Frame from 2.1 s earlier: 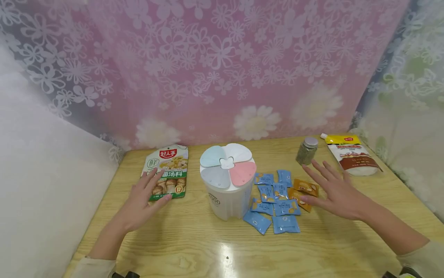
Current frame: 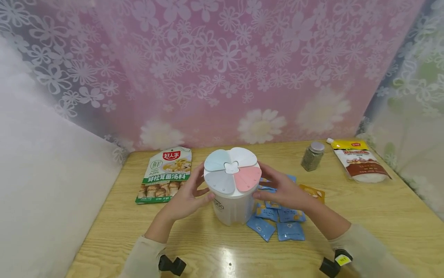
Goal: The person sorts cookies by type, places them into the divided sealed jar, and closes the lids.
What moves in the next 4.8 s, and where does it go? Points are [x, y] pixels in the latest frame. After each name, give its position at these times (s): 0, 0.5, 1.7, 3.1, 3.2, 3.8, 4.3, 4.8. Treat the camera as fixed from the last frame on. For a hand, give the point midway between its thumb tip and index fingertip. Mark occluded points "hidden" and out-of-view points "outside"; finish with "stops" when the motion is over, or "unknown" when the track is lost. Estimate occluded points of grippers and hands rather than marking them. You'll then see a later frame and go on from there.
left hand: [218, 176] [216, 168] [227, 180] [219, 165] stops
right hand: [257, 176] [258, 177] [256, 174] [284, 174] [288, 176] [313, 185] [316, 189] [317, 194]

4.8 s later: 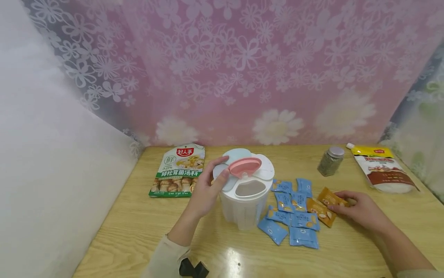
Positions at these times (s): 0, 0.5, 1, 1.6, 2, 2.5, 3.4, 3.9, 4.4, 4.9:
orange cookie packet: [332, 200] [335, 194] [331, 189] [316, 184] [294, 177] [268, 172] hidden hidden hidden hidden
right hand: [334, 200] [337, 194] [334, 192] [321, 189] [300, 179] [277, 172] [276, 178] [301, 183] [315, 192] [321, 201]

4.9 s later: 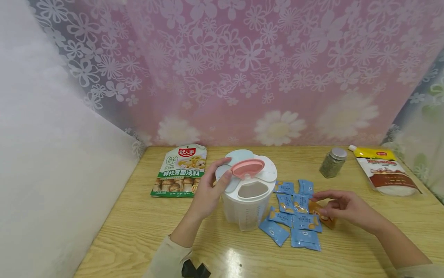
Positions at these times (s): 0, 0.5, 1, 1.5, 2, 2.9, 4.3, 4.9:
orange cookie packet: [323, 214] [322, 212] [325, 209] [326, 204] [325, 196] [302, 180] hidden hidden
right hand: [323, 203] [324, 206] [327, 208] [330, 204] [327, 197] [304, 183] [276, 172] [272, 169]

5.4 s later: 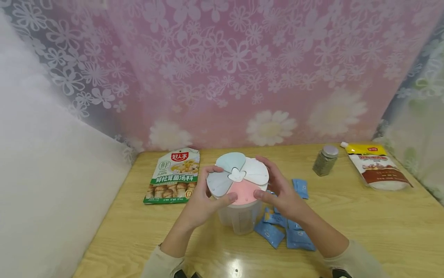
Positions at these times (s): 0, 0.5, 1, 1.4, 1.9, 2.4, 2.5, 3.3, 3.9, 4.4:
left hand: [233, 182] [233, 182] [224, 171] [223, 171] [231, 180] [226, 171] stops
right hand: [260, 174] [261, 173] [265, 173] [264, 176] [261, 180] [264, 177] [266, 177] [292, 174] [304, 178] [304, 184]

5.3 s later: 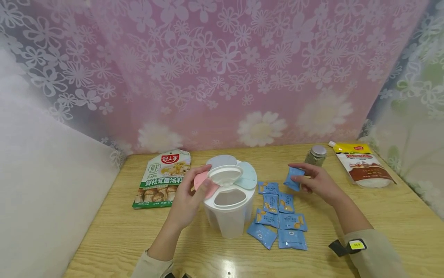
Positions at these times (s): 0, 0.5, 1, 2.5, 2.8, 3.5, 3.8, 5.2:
blue cookie packet: [293, 178] [290, 178] [272, 179] [232, 194] hidden hidden hidden hidden
right hand: [295, 171] [291, 169] [279, 171] [243, 189] [245, 189] [275, 189] [281, 194] [291, 197]

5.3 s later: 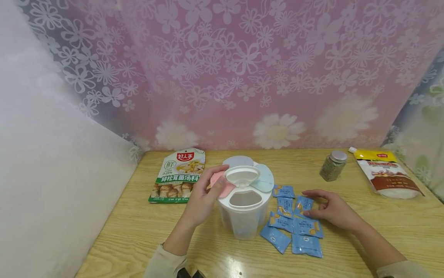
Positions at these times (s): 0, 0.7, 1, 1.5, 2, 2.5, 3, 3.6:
blue cookie packet: [303, 205] [305, 204] [306, 199] [304, 200] [291, 198] [269, 187] [250, 191] hidden
right hand: [307, 202] [308, 199] [310, 194] [308, 193] [296, 190] [276, 181] [259, 186] [264, 190]

